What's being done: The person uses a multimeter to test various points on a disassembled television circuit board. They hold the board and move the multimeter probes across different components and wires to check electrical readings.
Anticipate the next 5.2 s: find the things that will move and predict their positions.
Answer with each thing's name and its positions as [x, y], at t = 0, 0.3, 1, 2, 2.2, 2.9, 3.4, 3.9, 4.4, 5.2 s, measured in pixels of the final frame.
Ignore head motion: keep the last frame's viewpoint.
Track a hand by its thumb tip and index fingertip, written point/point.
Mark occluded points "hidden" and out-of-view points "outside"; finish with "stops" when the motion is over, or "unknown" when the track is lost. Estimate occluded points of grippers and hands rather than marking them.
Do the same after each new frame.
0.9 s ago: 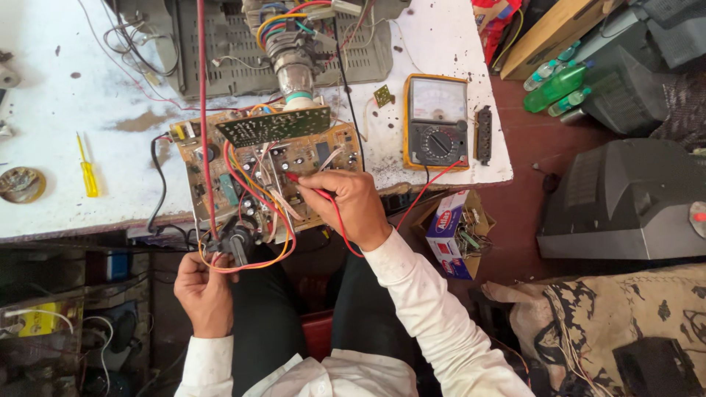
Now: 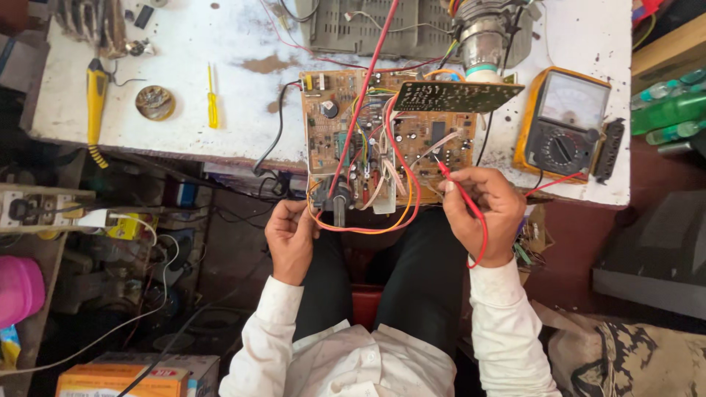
red multimeter probe: [453, 182] [456, 168] [450, 153] [446, 149] [446, 147] [444, 155] [445, 155] [448, 156] [447, 160] [447, 164]
right hand: [452, 183]/[459, 175] [447, 164]/[456, 163] [442, 147]/[449, 145] [441, 142]/[448, 137] [440, 141]/[446, 137] [437, 150]/[445, 148] [441, 152]/[450, 156] stops

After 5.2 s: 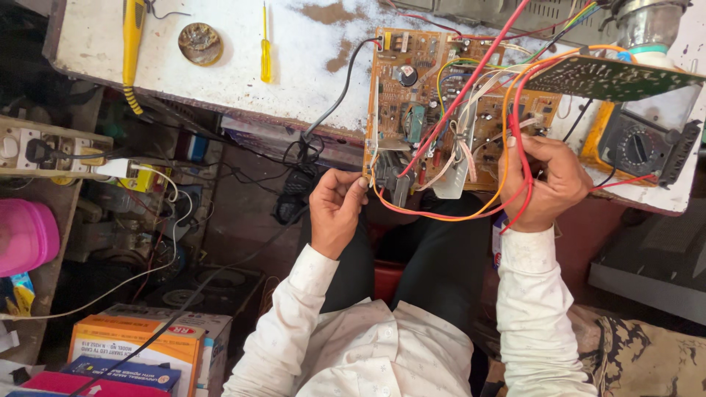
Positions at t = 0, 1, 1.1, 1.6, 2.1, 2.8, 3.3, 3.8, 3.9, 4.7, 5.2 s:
red multimeter probe: [521, 148] [520, 144] [519, 142] [501, 196] [467, 177] [457, 160] [457, 158] [458, 156] [458, 156] [458, 159] [465, 162]
right hand: [513, 139]/[527, 144] [516, 141]/[530, 141] [518, 141]/[532, 140] [497, 193]/[510, 188] [464, 176]/[477, 176] [449, 154]/[457, 158] [449, 151]/[456, 152] [450, 151]/[455, 150] [450, 151]/[455, 150] [450, 155]/[458, 155] [456, 158]/[459, 158]

